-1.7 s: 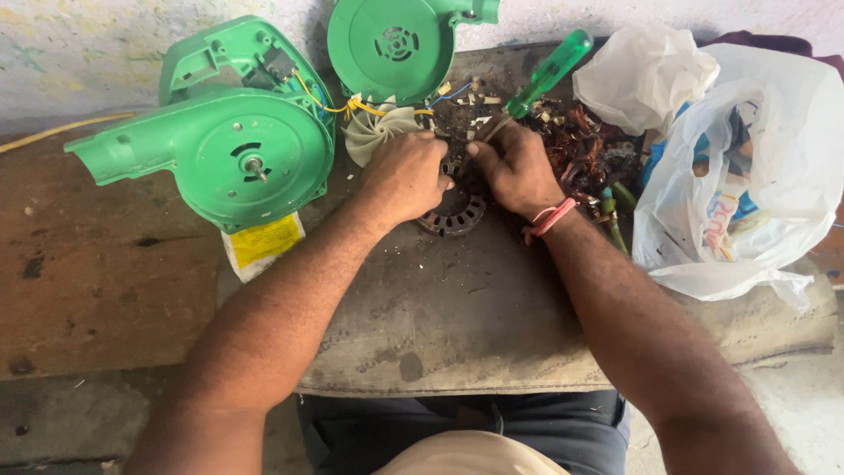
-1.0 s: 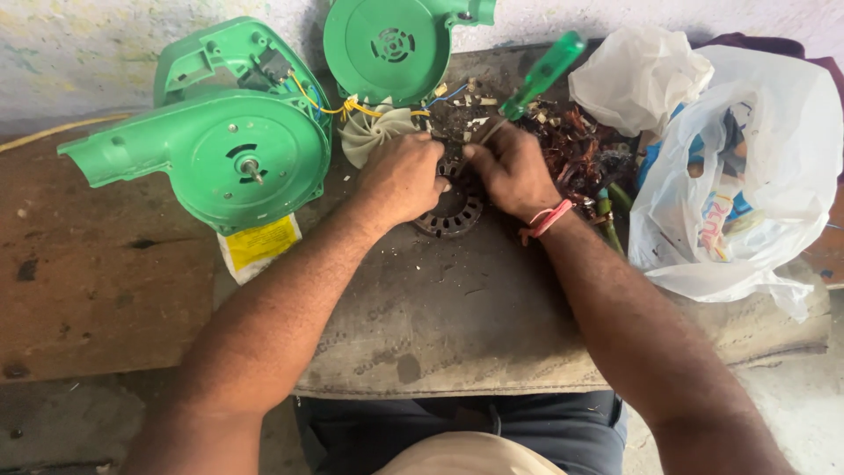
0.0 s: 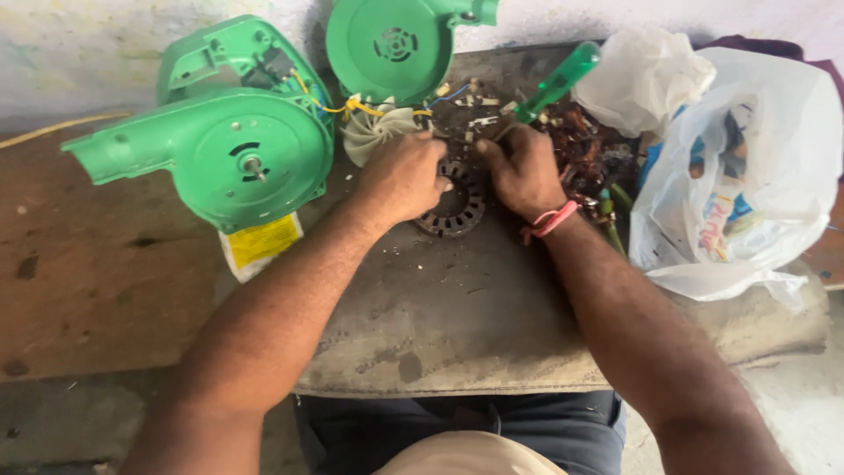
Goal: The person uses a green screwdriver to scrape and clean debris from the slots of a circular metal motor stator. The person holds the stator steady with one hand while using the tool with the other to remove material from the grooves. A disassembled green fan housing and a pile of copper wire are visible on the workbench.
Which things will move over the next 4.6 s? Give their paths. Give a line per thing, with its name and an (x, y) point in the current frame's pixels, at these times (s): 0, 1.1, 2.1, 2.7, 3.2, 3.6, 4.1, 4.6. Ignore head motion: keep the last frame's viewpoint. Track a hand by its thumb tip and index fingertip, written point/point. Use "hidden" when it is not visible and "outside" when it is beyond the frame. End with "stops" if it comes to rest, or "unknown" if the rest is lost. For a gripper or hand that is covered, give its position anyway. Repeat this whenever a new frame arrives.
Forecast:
green-handled screwdriver: (531, 106) (532, 123) (520, 117) (527, 126) stops
left hand: (450, 187)/(436, 161) (434, 177)/(426, 160) (440, 183)/(424, 165) stops
right hand: (481, 144)/(488, 144) (469, 155)/(475, 156) (465, 156)/(468, 155) (463, 153)/(471, 152) (465, 154)/(476, 157) stops

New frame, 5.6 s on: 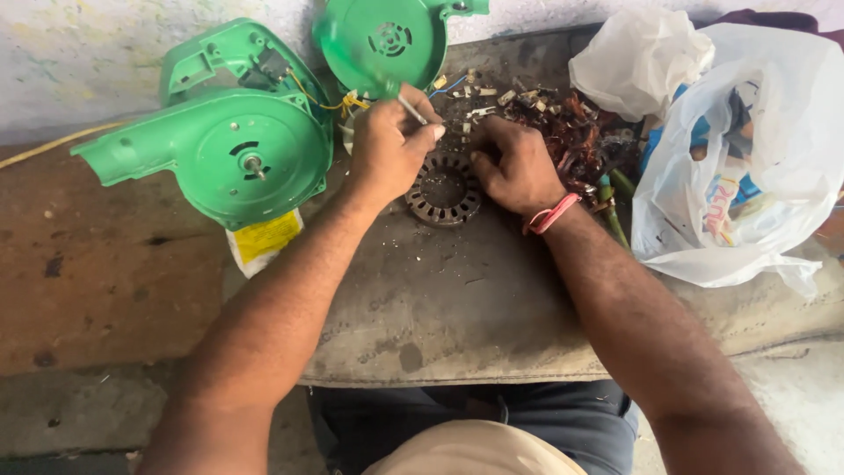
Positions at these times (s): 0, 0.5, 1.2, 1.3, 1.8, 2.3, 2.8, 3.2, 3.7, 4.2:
green-handled screwdriver: (378, 82) (378, 107) (387, 112) (384, 109) (398, 111) (388, 109) (405, 107) (399, 106) (398, 102) (412, 102)
left hand: (443, 128)/(432, 117) (440, 139)/(427, 135) (437, 133)/(424, 136) (445, 137)/(430, 139) (449, 137)/(434, 139) (443, 136)/(430, 140) (451, 135)/(435, 140) stops

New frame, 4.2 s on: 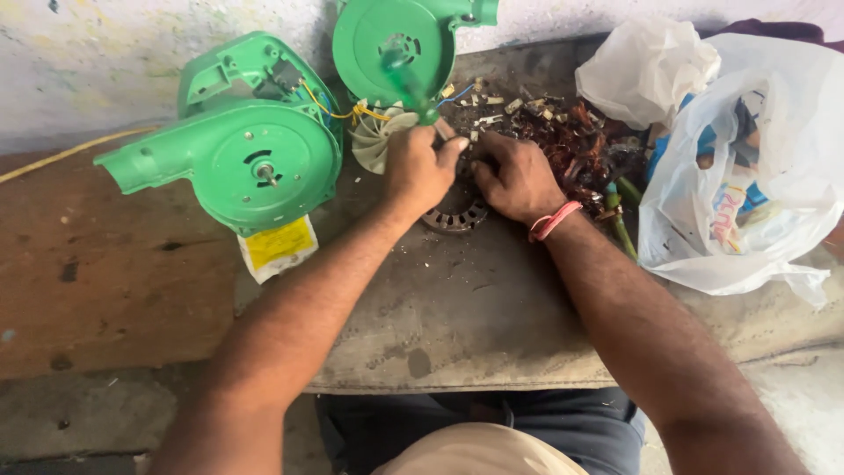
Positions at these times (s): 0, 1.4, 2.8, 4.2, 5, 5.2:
green-handled screwdriver: (422, 106) (406, 108) (426, 115) (540, 123) (517, 148) (530, 134)
left hand: (462, 139)/(449, 142) (458, 144)/(444, 142) (458, 140)/(451, 130) (449, 184)/(429, 159) stops
right hand: (479, 166)/(482, 156) (477, 166)/(483, 158) (483, 148)/(489, 135) (482, 159)/(487, 157) (472, 164)/(471, 155) (474, 162)/(476, 154)

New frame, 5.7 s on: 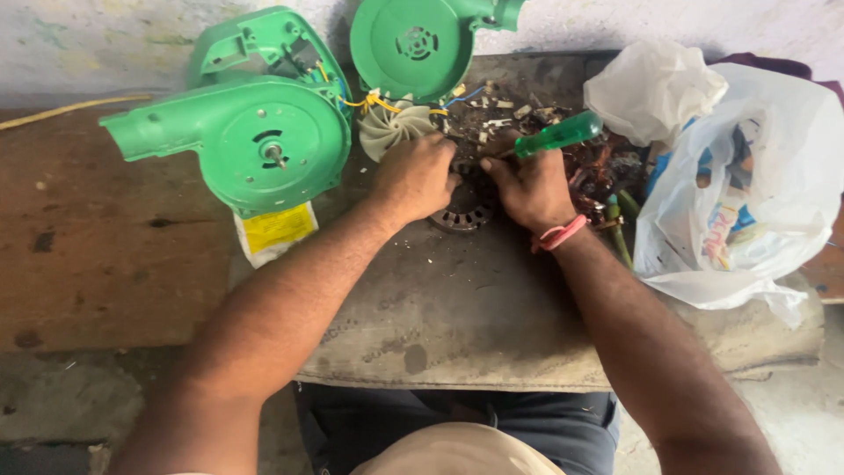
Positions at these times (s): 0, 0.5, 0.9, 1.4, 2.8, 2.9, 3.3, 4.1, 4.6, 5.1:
green-handled screwdriver: (534, 142) (549, 147) (547, 143) (541, 136) (529, 127) (546, 136) (550, 142) (538, 137) (574, 130) (581, 126)
left hand: (455, 182)/(444, 161) (458, 181)/(444, 162) (457, 182)/(443, 162) (456, 182)/(444, 160) (457, 181)/(444, 161) (458, 181)/(445, 160) (459, 180)/(445, 160) (457, 181)/(444, 161) (486, 165)/(473, 156) (465, 185)/(454, 142)
right hand: (491, 165)/(493, 157) (495, 165)/(493, 154) (494, 163)/(491, 153) (495, 162)/(498, 154) (491, 162)/(497, 154) (495, 163)/(499, 154) (498, 166)/(502, 158) (493, 168)/(496, 160) (503, 149)/(508, 149) (514, 142)/(519, 137)

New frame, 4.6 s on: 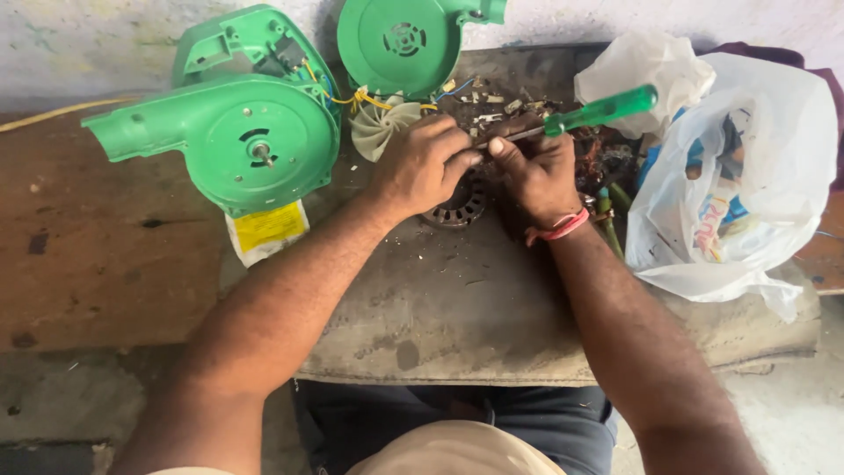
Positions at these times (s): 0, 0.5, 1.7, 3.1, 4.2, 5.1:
green-handled screwdriver: (564, 121) (572, 118) (534, 119) (485, 116) stops
thin dark metal blade: (506, 220) (506, 220) hidden (517, 193) hidden (465, 160)
left hand: (477, 159)/(464, 149) (458, 179)/(446, 136) (451, 179)/(442, 152) (454, 167)/(449, 147) stops
right hand: (495, 142)/(500, 142) (506, 135)/(511, 130) (474, 148)/(480, 148) (522, 165)/(522, 153) (476, 150)/(484, 143) (468, 154)/(484, 146)

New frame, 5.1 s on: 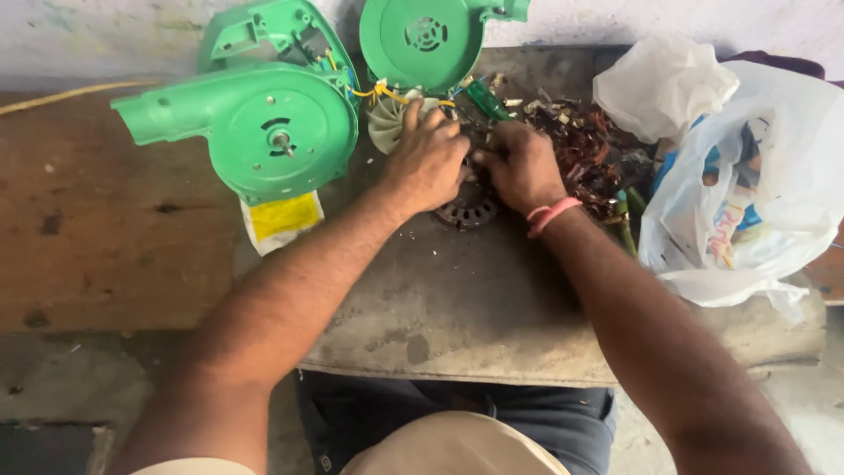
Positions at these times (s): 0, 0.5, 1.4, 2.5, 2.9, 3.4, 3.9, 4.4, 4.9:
thin dark metal blade: (473, 160) (475, 173) (479, 174) (478, 181) (477, 183) (479, 183) (480, 183) (481, 183) hidden
right hand: (476, 154)/(492, 146) (485, 172)/(496, 161) (488, 169)/(503, 167) (480, 170)/(495, 163) (486, 185)/(501, 181) (482, 162)/(495, 157) (479, 155)/(495, 152) (487, 184)/(502, 176) (480, 160)/(495, 155)

